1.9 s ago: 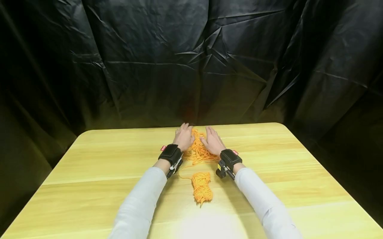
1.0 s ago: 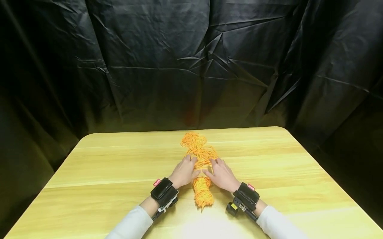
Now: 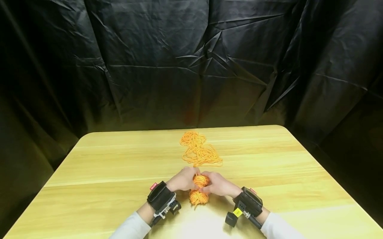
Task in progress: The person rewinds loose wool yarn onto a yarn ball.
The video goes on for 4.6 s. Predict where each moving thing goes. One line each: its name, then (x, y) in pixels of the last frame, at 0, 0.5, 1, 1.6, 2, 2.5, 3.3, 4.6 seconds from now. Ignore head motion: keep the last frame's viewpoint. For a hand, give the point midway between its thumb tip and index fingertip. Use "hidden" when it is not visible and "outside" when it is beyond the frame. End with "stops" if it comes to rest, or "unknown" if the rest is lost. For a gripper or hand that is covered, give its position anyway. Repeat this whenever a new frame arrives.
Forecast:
orange wound yarn ball: (200, 189) (197, 150) (194, 141) (189, 134) (181, 129) (181, 133) (193, 145) (185, 131)
left hand: (195, 184) (192, 145) (191, 143) (185, 131) (175, 127) (176, 129) (189, 144) (177, 131)
right hand: (195, 186) (195, 151) (195, 141) (192, 141) (189, 150) (189, 156) (190, 131) (188, 158)

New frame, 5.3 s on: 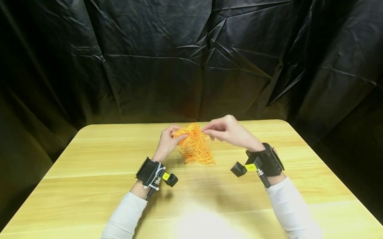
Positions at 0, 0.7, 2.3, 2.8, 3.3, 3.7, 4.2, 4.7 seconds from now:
orange wound yarn ball: (187, 134) (198, 138) (178, 129) (178, 125) (183, 125) (177, 127) (192, 135) (198, 134)
loose orange yarn pile: (197, 149) (198, 153) (207, 163) (221, 168) stops
left hand: (181, 133) (192, 139) (171, 128) (171, 124) (176, 124) (173, 125) (185, 132) (189, 135)
right hand: (199, 135) (199, 126) (223, 135) (217, 146) (181, 153) (195, 149) (196, 118) (196, 133)

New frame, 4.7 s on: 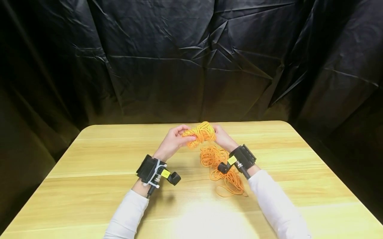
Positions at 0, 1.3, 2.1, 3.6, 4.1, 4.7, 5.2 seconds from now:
orange wound yarn ball: (199, 134) (190, 132) (199, 136) (190, 135) (197, 142) (202, 138) (197, 136)
right hand: (197, 133) (201, 133) (199, 128) (200, 140) (204, 113) (199, 141) (192, 152)

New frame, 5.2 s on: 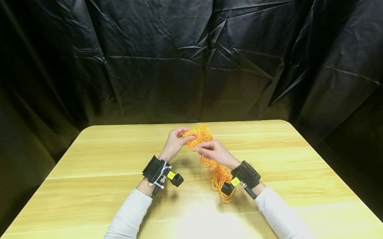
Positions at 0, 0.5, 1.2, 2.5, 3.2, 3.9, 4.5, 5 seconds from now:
orange wound yarn ball: (197, 136) (193, 137) (201, 144) (190, 132) (199, 142) (196, 134) (191, 133) (191, 138)
left hand: (190, 134) (189, 136) (195, 142) (185, 131) (193, 141) (189, 133) (186, 131) (187, 136)
right hand: (192, 152) (198, 144) (208, 108) (197, 144) (203, 113) (194, 146) (195, 150) (204, 124)

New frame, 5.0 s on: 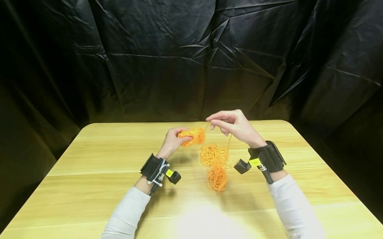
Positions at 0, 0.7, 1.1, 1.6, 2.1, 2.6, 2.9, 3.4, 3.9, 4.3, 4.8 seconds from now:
orange wound yarn ball: (192, 137) (201, 139) (199, 130) (194, 128) (191, 133) (200, 141) (201, 140) (195, 130) (192, 131) (191, 135) (198, 142)
left hand: (188, 135) (195, 139) (191, 131) (187, 128) (187, 132) (195, 139) (196, 139) (189, 129) (187, 129) (187, 132) (193, 141)
right hand: (205, 123) (200, 130) (196, 140) (192, 149) (198, 141) (204, 112) (203, 121) (193, 146) (195, 153) (200, 141) (205, 112)

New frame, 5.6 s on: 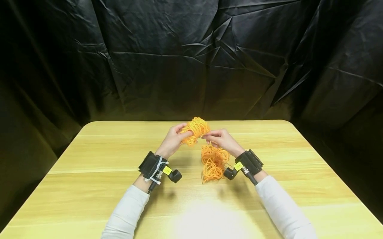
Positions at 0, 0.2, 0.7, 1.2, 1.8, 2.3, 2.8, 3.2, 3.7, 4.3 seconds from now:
orange wound yarn ball: (194, 130) (193, 130) (198, 134) (195, 136) (196, 134) (192, 125) (196, 128) (199, 140) (203, 147) (196, 146)
loose orange yarn pile: (214, 162) (215, 163) (215, 160) (214, 160) (215, 159) (216, 171) (216, 172) (216, 171) (217, 169) (216, 166)
left hand: (189, 130) (188, 127) (191, 134) (193, 131) (188, 130) (182, 122) (188, 123) (194, 133) (199, 140) (192, 138)
right hand: (200, 139) (201, 138) (203, 127) (196, 129) (196, 131) (198, 153) (198, 155) (202, 142) (198, 132) (207, 135)

